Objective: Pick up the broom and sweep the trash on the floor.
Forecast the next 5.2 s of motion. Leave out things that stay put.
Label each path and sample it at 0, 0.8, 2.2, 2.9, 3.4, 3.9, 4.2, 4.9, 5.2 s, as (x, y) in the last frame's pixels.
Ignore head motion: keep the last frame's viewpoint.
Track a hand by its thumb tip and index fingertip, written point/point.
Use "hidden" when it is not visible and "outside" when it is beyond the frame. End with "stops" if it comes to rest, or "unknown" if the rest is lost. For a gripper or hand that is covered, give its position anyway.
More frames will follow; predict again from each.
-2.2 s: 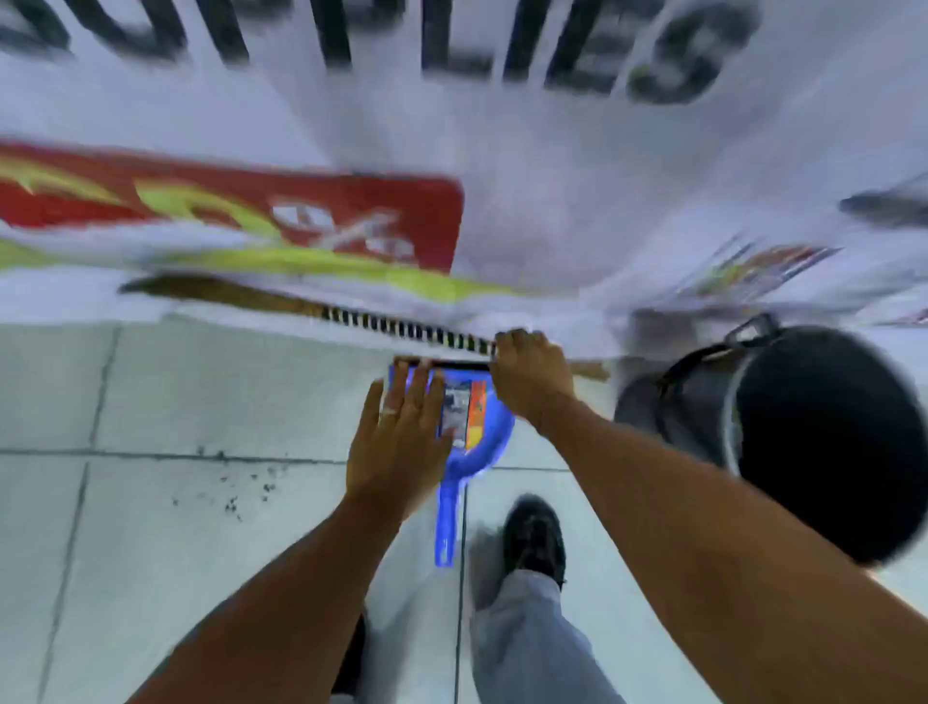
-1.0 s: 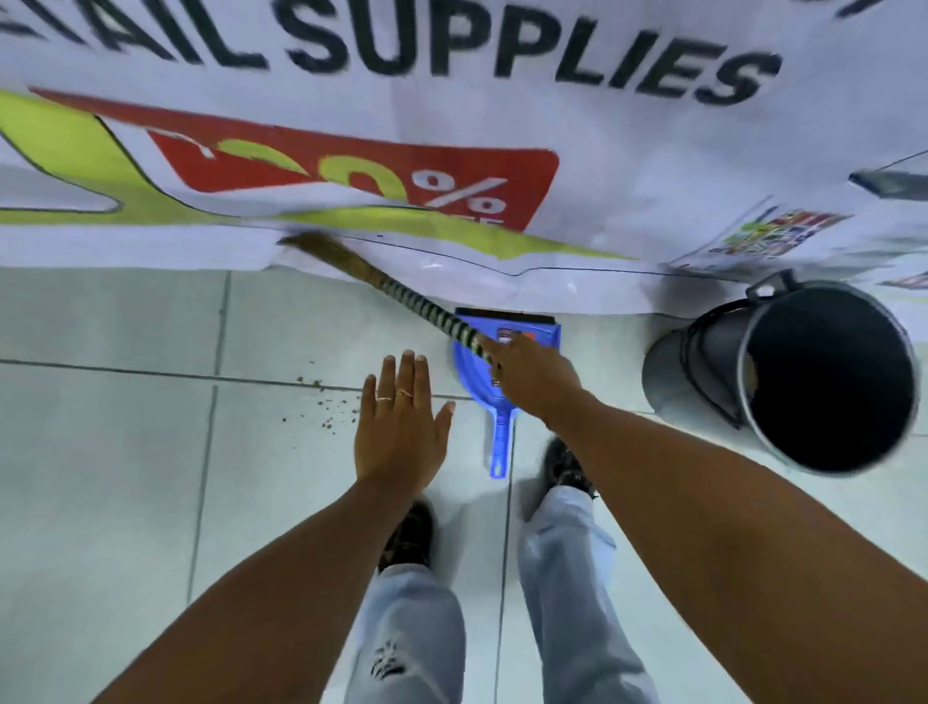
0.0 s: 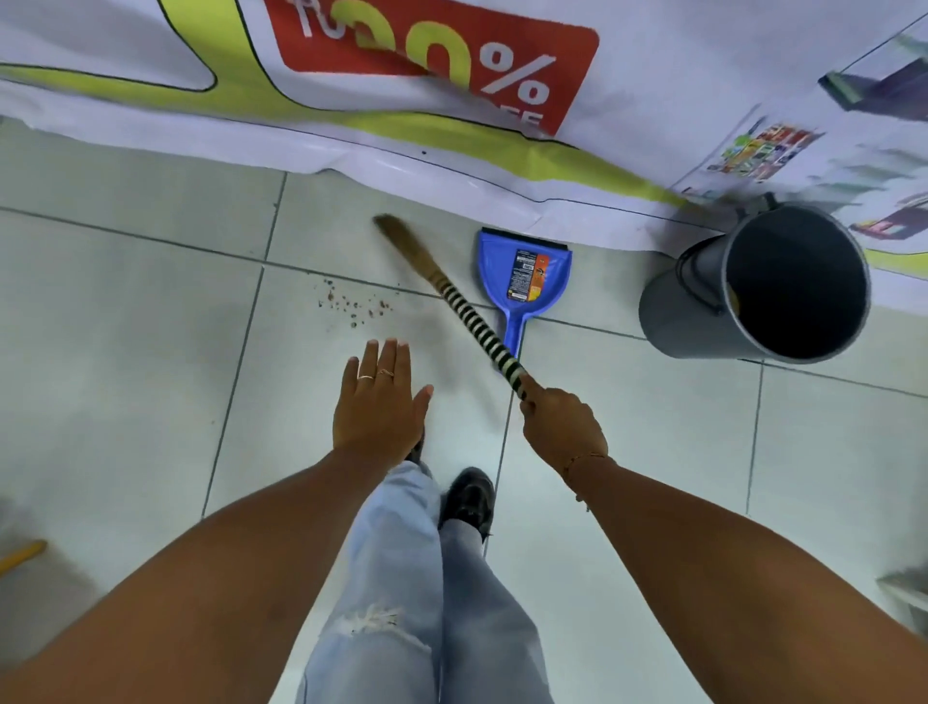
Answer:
straw broom with striped handle: (496, 351) (356, 418) (387, 205) (425, 246) (250, 488) (297, 439) (316, 462) (259, 449) (333, 374)
pile of brown trash crumbs: (352, 305) (330, 305) (336, 301) (336, 301) (336, 301) (334, 300) (324, 292) stops
left hand: (426, 383)/(397, 339) (274, 417)/(247, 367) (325, 263)/(289, 241) (298, 297)/(260, 270) (171, 452)/(144, 413) (164, 471)/(137, 427) (170, 468)/(143, 425) (158, 463)/(129, 422) (226, 416)/(200, 368)
right hand: (527, 402)/(519, 371) (388, 459)/(389, 441) (420, 223)/(408, 218) (491, 285)/(450, 271) (284, 503)/(284, 487) (334, 472)/(339, 453) (351, 506)/(359, 476) (270, 476)/(273, 468) (348, 407)/(357, 385)

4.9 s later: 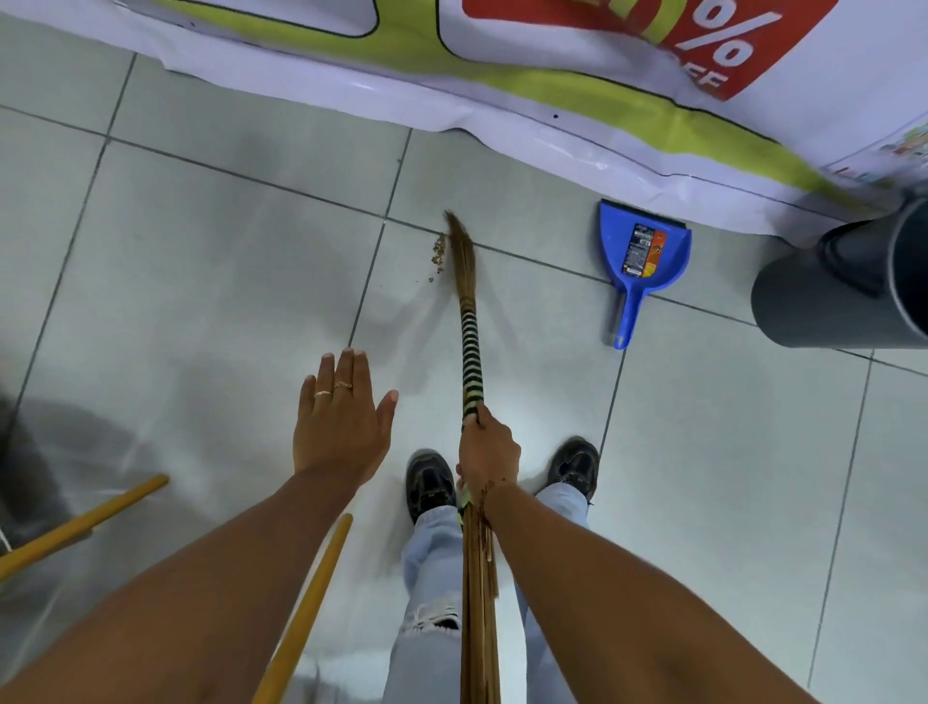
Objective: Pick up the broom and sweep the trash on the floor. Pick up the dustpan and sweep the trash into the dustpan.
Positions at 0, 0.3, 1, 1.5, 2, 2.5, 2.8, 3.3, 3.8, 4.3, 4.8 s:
straw broom with striped handle: (473, 389) (592, 308) (800, 222) (734, 255) (722, 254) (591, 247) (541, 266) (535, 322) (540, 324) (524, 345) (540, 275)
blue plastic dustpan: (639, 257) (639, 257) (639, 257) (635, 253) (630, 268) (497, 304) (439, 330) (411, 324) (396, 339) (393, 343) (431, 289)
pile of brown trash crumbs: (438, 254) (438, 254) (438, 254) (438, 254) (438, 254) (438, 254) (438, 254) (417, 292) (397, 328) (392, 340) (423, 287)
left hand: (393, 392)/(356, 351) (473, 349)/(438, 302) (699, 286)/(665, 279) (650, 295)/(621, 281) (636, 316)/(616, 316) (492, 371)/(468, 357) (432, 387)/(411, 373) (391, 378)/(365, 351) (365, 395)/(345, 365) (365, 398)/(344, 368) (414, 361)/(387, 328)
right hand: (473, 417)/(463, 412) (575, 352)/(569, 333) (756, 256)/(757, 270) (704, 273)/(700, 278) (680, 278)/(681, 292) (576, 274)/(580, 268) (541, 291)/(550, 278) (563, 355)/(555, 332) (569, 355)/(561, 340) (547, 368)/(541, 354) (537, 307)/(545, 278)

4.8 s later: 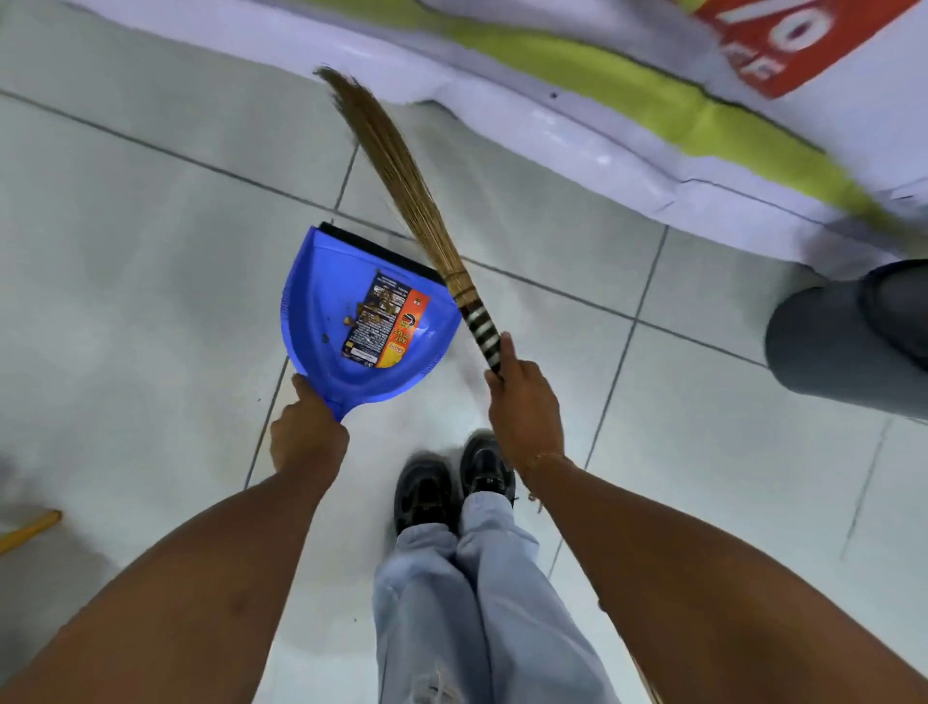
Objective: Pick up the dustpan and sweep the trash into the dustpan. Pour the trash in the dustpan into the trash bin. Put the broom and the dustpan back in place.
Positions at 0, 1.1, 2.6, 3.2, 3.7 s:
straw broom with striped handle: (493, 351) outside outside (613, 137) (648, 143)
blue plastic dustpan: (368, 322) outside (639, 238) (607, 233) (698, 243)
left hand: (334, 425)/(302, 377) outside (553, 349)/(542, 333) (566, 309)/(556, 298) (671, 304)/(649, 304)
right hand: (498, 369)/(513, 328) outside/(909, 495) (823, 146)/(795, 104) (633, 171)/(616, 168) (774, 259)/(745, 264)

